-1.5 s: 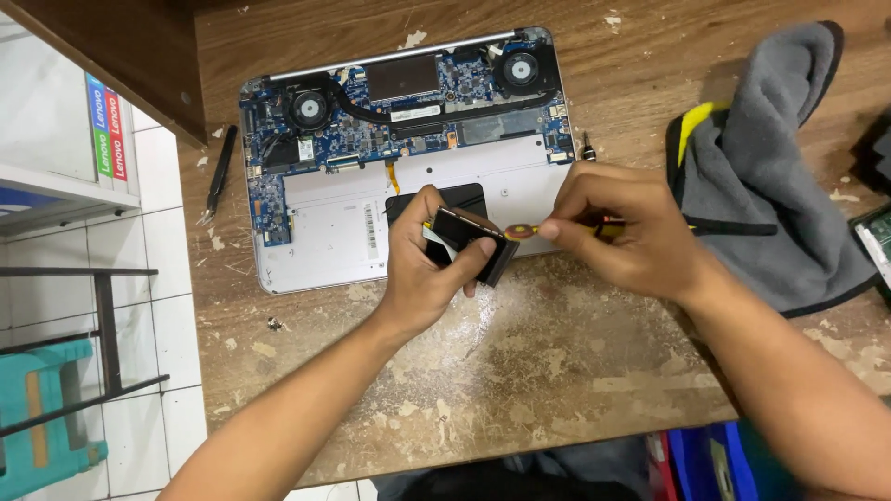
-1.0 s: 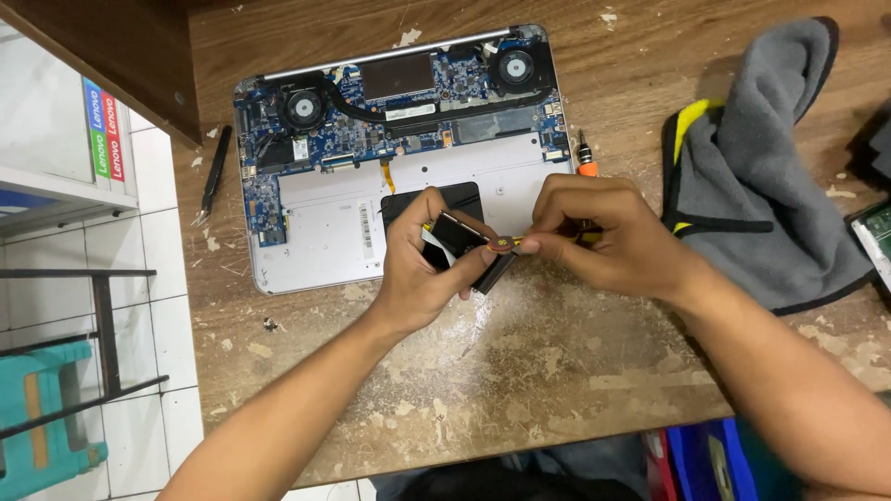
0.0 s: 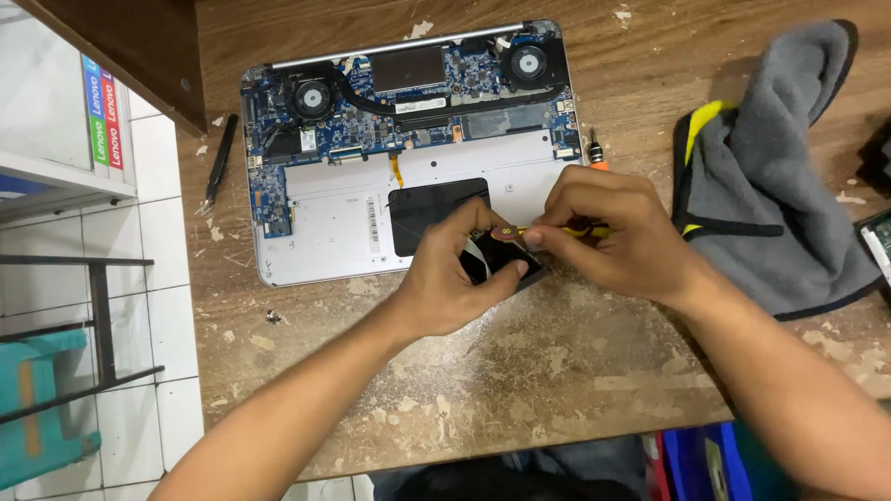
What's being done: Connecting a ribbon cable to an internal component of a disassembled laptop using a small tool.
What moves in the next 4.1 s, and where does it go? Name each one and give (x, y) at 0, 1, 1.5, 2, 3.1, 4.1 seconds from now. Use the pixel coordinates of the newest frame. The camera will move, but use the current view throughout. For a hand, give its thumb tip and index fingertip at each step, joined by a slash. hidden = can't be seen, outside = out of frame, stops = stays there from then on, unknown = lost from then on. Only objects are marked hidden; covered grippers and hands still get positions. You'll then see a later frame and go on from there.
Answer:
black drive with white ribbon cable: (504, 256) (501, 261) (503, 255) (497, 234) (509, 247) (487, 227)
small yellow-handled brush: (560, 231) (592, 224) (574, 215) (596, 201) (589, 218) (578, 216)
left hand: (521, 261)/(503, 241) (526, 266)/(522, 254) (524, 263)/(516, 237) (514, 251)/(500, 203) (528, 269)/(518, 189) (510, 224)/(513, 224)
right hand: (526, 231)/(543, 236) (551, 222)/(576, 228) (542, 208)/(553, 217) (557, 189)/(567, 198) (554, 217)/(582, 223) (541, 221)/(562, 223)

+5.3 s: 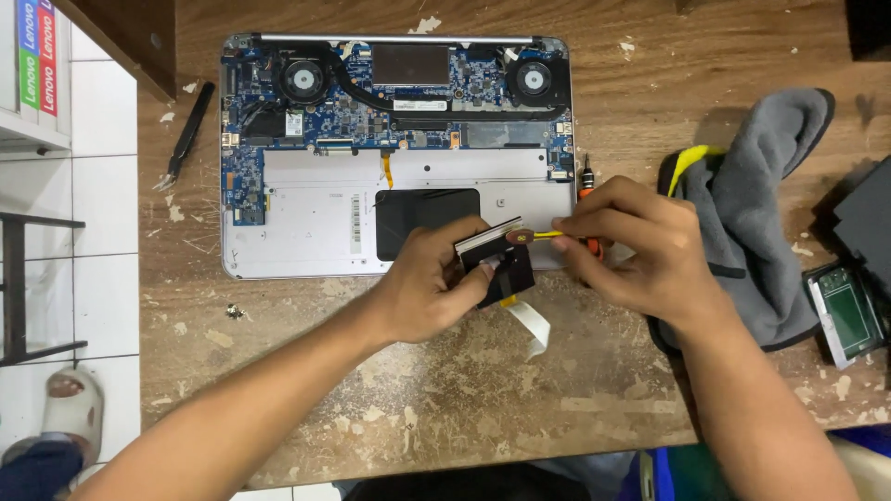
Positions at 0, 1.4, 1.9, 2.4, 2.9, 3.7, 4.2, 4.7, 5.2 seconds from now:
black drive with white ribbon cable: (496, 260) (495, 261) (495, 260) (489, 254) (496, 249) (493, 269) (477, 256) (478, 234) (481, 263)
small yellow-handled brush: (565, 234) (568, 253) (569, 248) (553, 251) (571, 234) (560, 244) (574, 225) (565, 231) (551, 233)
left hand: (491, 264)/(505, 263) (495, 259)/(506, 257) (498, 260)/(510, 259) (509, 244)/(497, 248) (500, 249)/(503, 260) (504, 270)/(507, 272) (475, 252)/(476, 248) (476, 229)/(488, 221) (494, 248)/(503, 247)
right hand: (555, 233)/(558, 236) (556, 252)/(567, 253) (557, 248)/(568, 251) (541, 246)/(544, 251) (559, 231)/(566, 237) (546, 244)/(553, 248) (572, 227)/(556, 224) (581, 229)/(564, 224) (565, 235)/(554, 232)

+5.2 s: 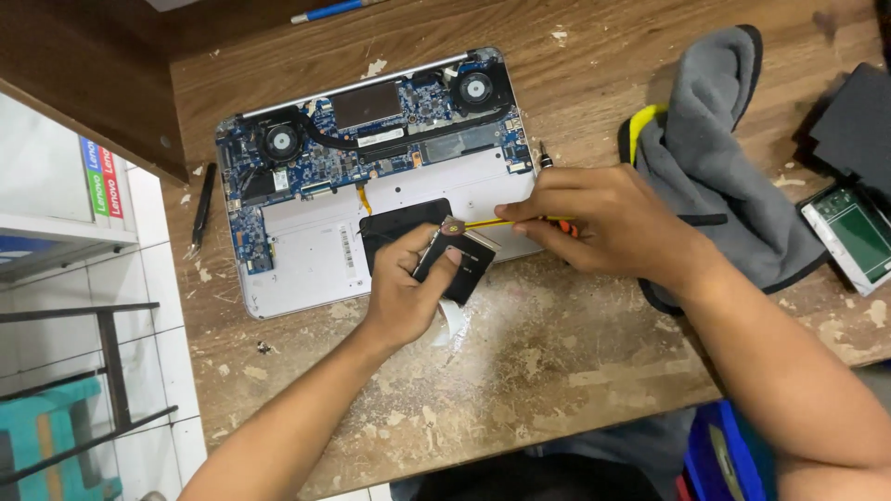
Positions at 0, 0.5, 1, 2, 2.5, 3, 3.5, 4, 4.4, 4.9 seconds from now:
black drive with white ribbon cable: (454, 262) (446, 255) (455, 268) (460, 275) (436, 234) (446, 246) (455, 247) (449, 256) (450, 259) (450, 230)
small yellow-handled brush: (503, 221) (524, 229) (510, 226) (514, 220) (544, 192) (522, 211) (527, 221) (524, 221) (520, 232) (517, 210)
left hand: (462, 246)/(471, 244) (448, 245)/(458, 253) (472, 261)/(476, 269) (464, 269)/(474, 270) (424, 223)/(444, 223) (436, 236)/(453, 235) (445, 239)/(463, 236) (457, 241)/(467, 227) (463, 251)/(469, 221) (447, 243)/(453, 209)
right hand: (516, 221)/(505, 220) (533, 231)/(528, 236) (521, 229)/(518, 230) (529, 220)/(515, 214) (538, 192)/(536, 183) (512, 209)/(516, 207) (514, 217)/(524, 219) (524, 217)/(530, 215) (513, 230)/(520, 232) (514, 209)/(521, 207)

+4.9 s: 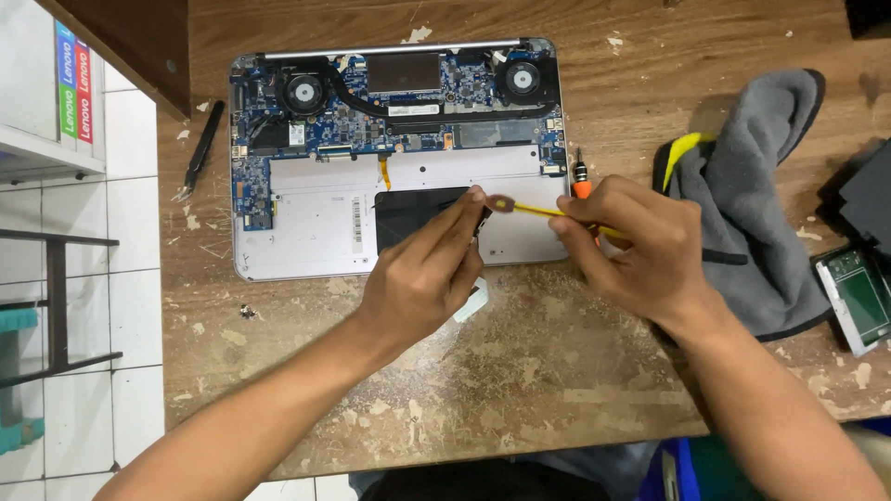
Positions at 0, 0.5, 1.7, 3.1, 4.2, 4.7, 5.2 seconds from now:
black drive with white ribbon cable: (482, 223) (482, 220) (471, 247) (466, 229) (455, 212) (460, 219) (459, 220)
small yellow-handled brush: (557, 214) (565, 207) (543, 224) (567, 231) (538, 227) (543, 213) (537, 232)
left hand: (474, 236)/(491, 201) (474, 234)/(489, 201) (493, 234)/(504, 231) (477, 213)/(494, 210) (449, 197)/(472, 186) (453, 205)/(476, 191) (455, 203)/(471, 188)
right hand: (554, 213)/(562, 212) (561, 205)/(572, 203) (522, 225)/(531, 225) (561, 230)/(574, 230) (531, 226)/(538, 226) (539, 214)/(547, 215) (532, 234)/(536, 235)

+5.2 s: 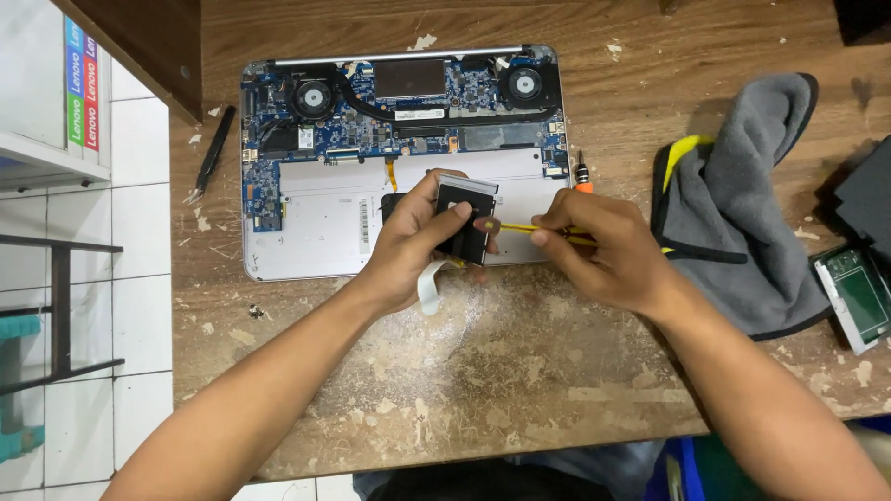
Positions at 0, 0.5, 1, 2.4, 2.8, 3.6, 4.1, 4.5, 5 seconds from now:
small yellow-handled brush: (540, 231) (543, 216) (526, 249) (537, 228) (547, 208) (553, 221) (607, 203) (524, 230) (530, 219)
left hand: (459, 203)/(475, 189) (467, 210)/(476, 190) (462, 204)/(471, 187) (469, 205)/(474, 186) (475, 210)/(472, 190) (469, 208)/(442, 187) (464, 201)/(454, 206) (456, 185)/(454, 190) (485, 223)/(430, 235)
right hand: (535, 233)/(539, 234) (538, 217)/(546, 220) (522, 250)/(527, 254) (531, 232)/(539, 232) (544, 211)/(551, 209) (548, 224)/(561, 225) (599, 204)/(604, 204) (524, 236)/(530, 239) (536, 228)/(540, 237)

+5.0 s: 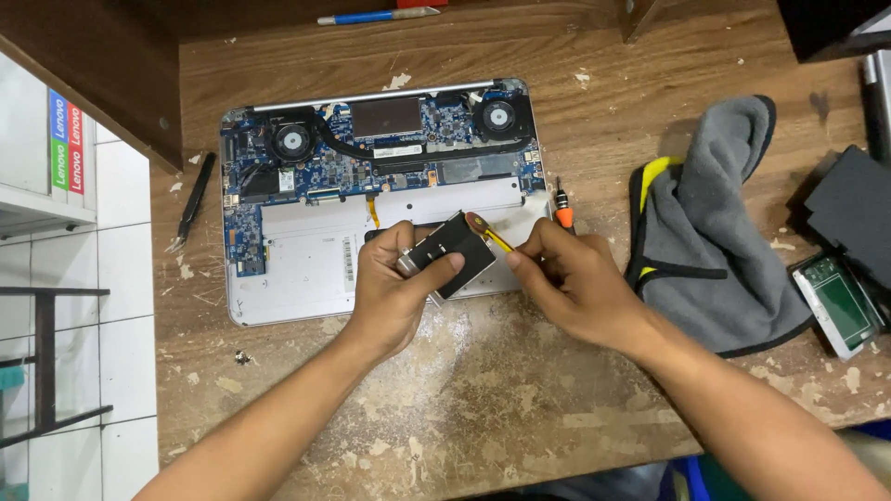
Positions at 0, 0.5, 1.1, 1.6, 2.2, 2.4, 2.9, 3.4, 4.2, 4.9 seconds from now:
small yellow-handled brush: (511, 252) (510, 258) (510, 257) (514, 255) (518, 255) (520, 266) (522, 265) (526, 267) (524, 263) (522, 260)
left hand: (467, 259)/(414, 273) (490, 277)/(433, 298) (478, 275)/(429, 291) (470, 257)/(423, 277) (472, 257)/(425, 261) (473, 253)/(425, 248) (484, 272)/(466, 220) (457, 242)/(448, 218) (473, 256)/(464, 231) (482, 265)/(472, 239)
right hand: (518, 260)/(522, 269) (515, 263)/(519, 273) (518, 264)/(521, 270) (518, 263)/(526, 267) (521, 263)/(528, 268) (523, 274)/(536, 281) (524, 271)/(535, 279) (528, 270)/(545, 284) (524, 266)/(538, 276) (526, 263)/(539, 275)

